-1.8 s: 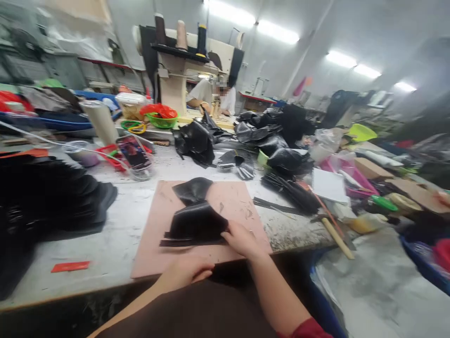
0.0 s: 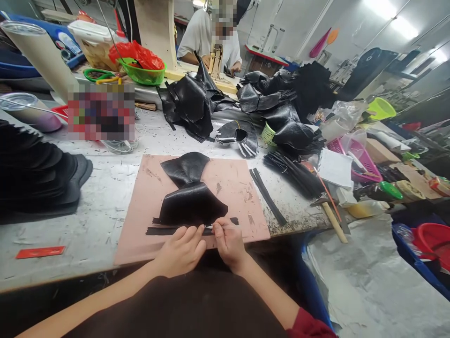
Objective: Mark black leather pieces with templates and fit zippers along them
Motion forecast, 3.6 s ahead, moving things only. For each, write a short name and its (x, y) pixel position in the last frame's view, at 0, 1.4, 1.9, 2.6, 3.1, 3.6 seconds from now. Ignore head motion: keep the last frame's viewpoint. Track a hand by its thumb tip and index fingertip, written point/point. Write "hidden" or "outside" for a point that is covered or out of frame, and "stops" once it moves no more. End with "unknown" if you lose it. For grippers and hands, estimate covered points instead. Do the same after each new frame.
thin metal blade tool: (213, 227) (210, 230) (210, 229) (219, 240) (222, 238) (247, 212)
right hand: (217, 225)/(210, 231) (215, 228)/(210, 235) (215, 229)/(210, 235) (213, 234)/(208, 239) (214, 232)/(209, 236) (244, 212)/(239, 219)

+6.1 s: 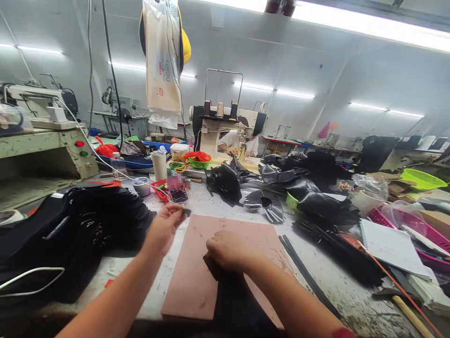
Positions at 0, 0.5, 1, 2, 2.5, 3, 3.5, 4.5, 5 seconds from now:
glossy black leather piece: (232, 293) outside (237, 318) (241, 321) (253, 331) (256, 332) (257, 331) (261, 332) (262, 327)
black zipper strip: (186, 213) (229, 259) (239, 263) (240, 258) (240, 258) (238, 275) (237, 277) (241, 281) (242, 281)
left hand: (185, 210)/(180, 208) (220, 276)/(213, 269) (228, 287)/(229, 278) (232, 287)/(228, 276) (232, 293)/(234, 284) (230, 290)/(228, 294) (231, 293)/(227, 298) (233, 297)/(232, 304) (237, 294)/(237, 299)
right hand: (208, 255)/(211, 256) (220, 319)/(219, 316) (233, 290)/(236, 295) (237, 293)/(237, 294) (237, 291)/(242, 296) (241, 286)/(249, 296) (246, 294)/(248, 298) (249, 289)/(249, 291) (254, 285)/(252, 289)

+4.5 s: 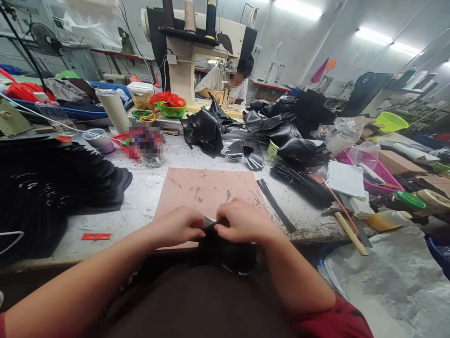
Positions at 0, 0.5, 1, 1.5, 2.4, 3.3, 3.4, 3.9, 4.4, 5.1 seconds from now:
glossy black leather piece: (228, 253) (228, 251) (228, 249) (229, 248) (230, 251) (228, 248) (228, 247) (229, 243) stops
black zipper strip: (210, 223) (211, 222) (214, 223) (215, 217) (214, 222) (210, 192) (210, 191) (213, 199) (221, 196) (220, 193)
left hand: (202, 235)/(202, 240) (206, 233)/(207, 236) (210, 233)/(215, 235) (211, 224)/(207, 228) (208, 230)/(210, 233) (210, 229)/(205, 230) (210, 227)/(206, 230) (211, 223)/(210, 225) (209, 215)/(200, 220) (210, 210)/(212, 214)
right hand: (218, 227)/(218, 229) (222, 224)/(220, 227) (223, 225)/(222, 228) (222, 218)/(229, 229) (222, 228)/(224, 236) (225, 223)/(231, 231) (225, 221)/(230, 228) (220, 213)/(222, 222) (220, 213)/(223, 211) (219, 211)/(218, 214)

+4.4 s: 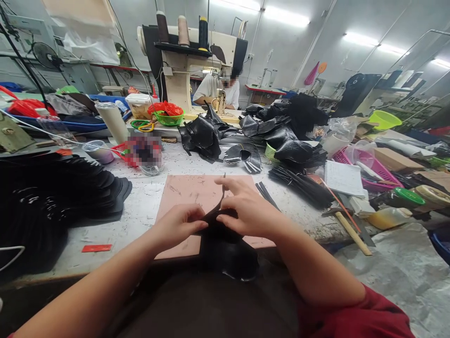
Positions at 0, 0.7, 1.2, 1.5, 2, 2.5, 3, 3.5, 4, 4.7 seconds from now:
black zipper strip: (220, 202) (219, 199) (213, 211) (213, 211) (217, 210) (217, 193) (216, 199) (218, 199) (214, 206) (218, 206)
left hand: (208, 222)/(200, 227) (210, 217)/(212, 220) (211, 222)/(218, 219) (212, 221)/(218, 219) (215, 221)/(217, 222) (210, 208)/(209, 215) (213, 213)/(212, 219) (218, 216)/(208, 221) (216, 218)/(214, 221) (212, 217)/(213, 222)
right hand: (219, 219)/(222, 217) (219, 217)/(217, 220) (219, 218)/(225, 222) (219, 216)/(225, 222) (223, 217)/(223, 221) (223, 206)/(222, 208) (220, 213)/(226, 218) (220, 213)/(227, 218) (219, 215)/(222, 219) (219, 219)/(217, 222)

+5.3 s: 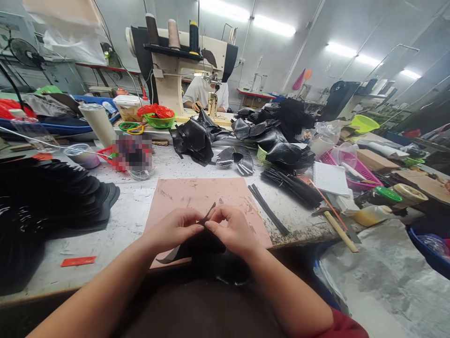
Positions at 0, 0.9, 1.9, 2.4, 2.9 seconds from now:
glossy black leather piece: (211, 252) (203, 253) (183, 160) (187, 139) (189, 126)
right hand: (208, 223)/(213, 227) (210, 214)/(210, 219) (202, 108)/(207, 112) unknown

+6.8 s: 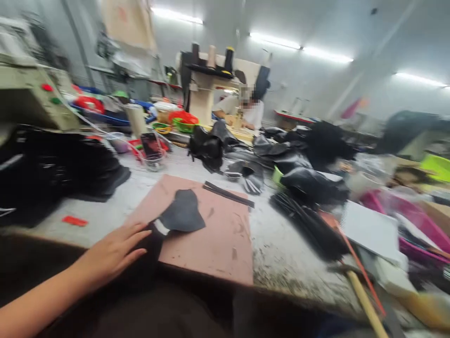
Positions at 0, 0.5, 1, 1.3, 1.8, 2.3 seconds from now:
matte black leather piece: (162, 230) (162, 225) (159, 248) (146, 242) (142, 243) (142, 243)
white template: hidden hidden hidden (187, 229) (181, 216) (178, 231)
left hand: (143, 248)/(149, 233) (162, 238)/(168, 222) (139, 261)/(160, 247) (172, 222)/(167, 225) (177, 215)/(176, 221) (171, 227)/(172, 228)

